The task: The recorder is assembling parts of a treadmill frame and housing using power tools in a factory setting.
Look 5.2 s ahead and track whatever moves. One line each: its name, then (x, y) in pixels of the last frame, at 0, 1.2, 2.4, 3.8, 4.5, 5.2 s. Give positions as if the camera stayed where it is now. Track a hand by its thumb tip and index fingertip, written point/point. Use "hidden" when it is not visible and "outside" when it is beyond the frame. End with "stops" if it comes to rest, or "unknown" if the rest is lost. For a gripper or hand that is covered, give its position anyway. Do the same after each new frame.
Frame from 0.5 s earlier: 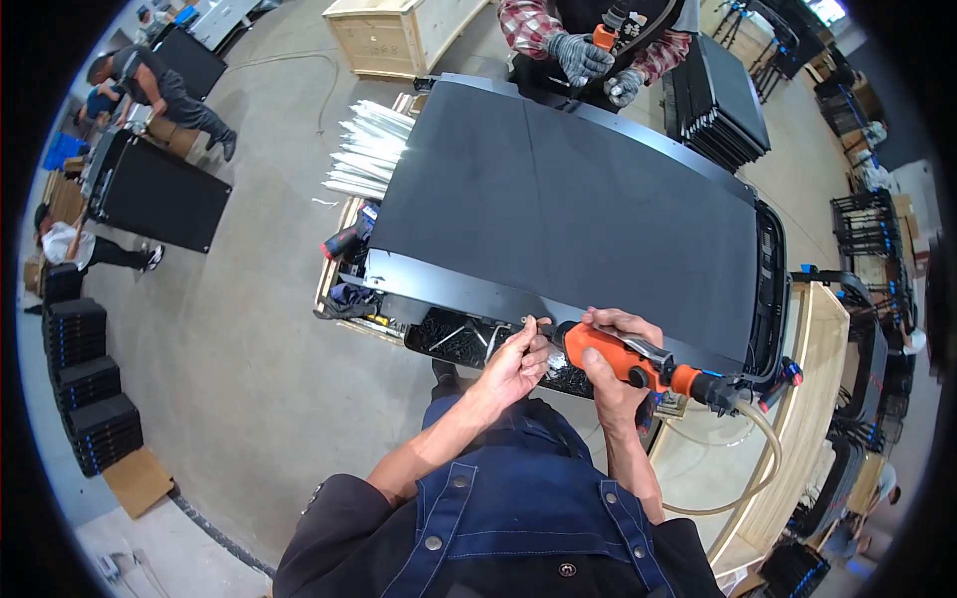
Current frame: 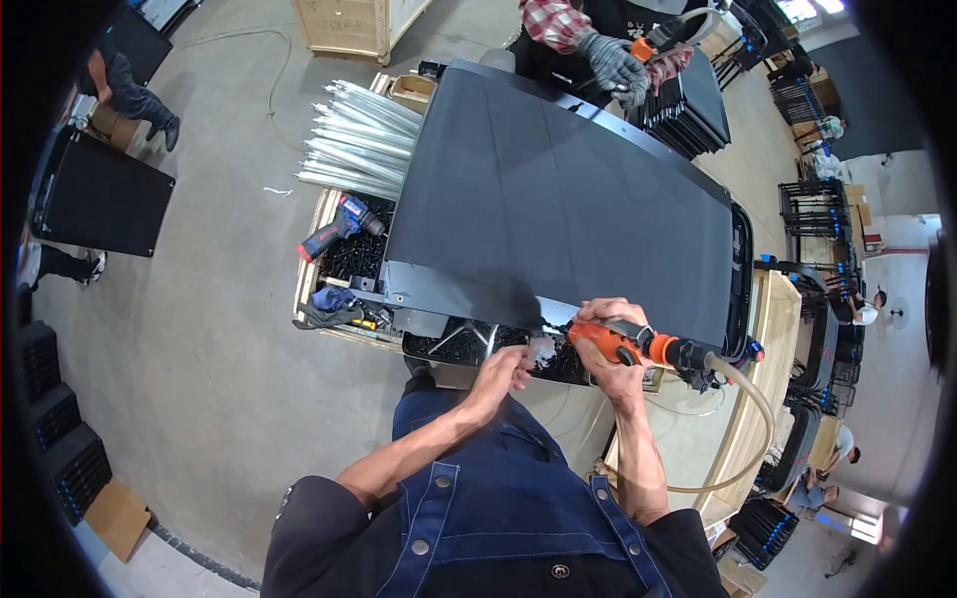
orange pneumatic screwdriver: (621, 342) (630, 351) (436, 268) (676, 445) (658, 375) (730, 385)
left hand: (516, 351)/(529, 351) (498, 367)/(505, 359) (423, 343)/(437, 354) (526, 356)/(521, 357) (497, 405)/(491, 404) (765, 368)/(761, 363)
right hand: (578, 331)/(599, 313) (641, 351)/(650, 314) (382, 285)/(384, 246) (678, 436)/(681, 439) (658, 372)/(663, 370) (766, 376)/(761, 372)

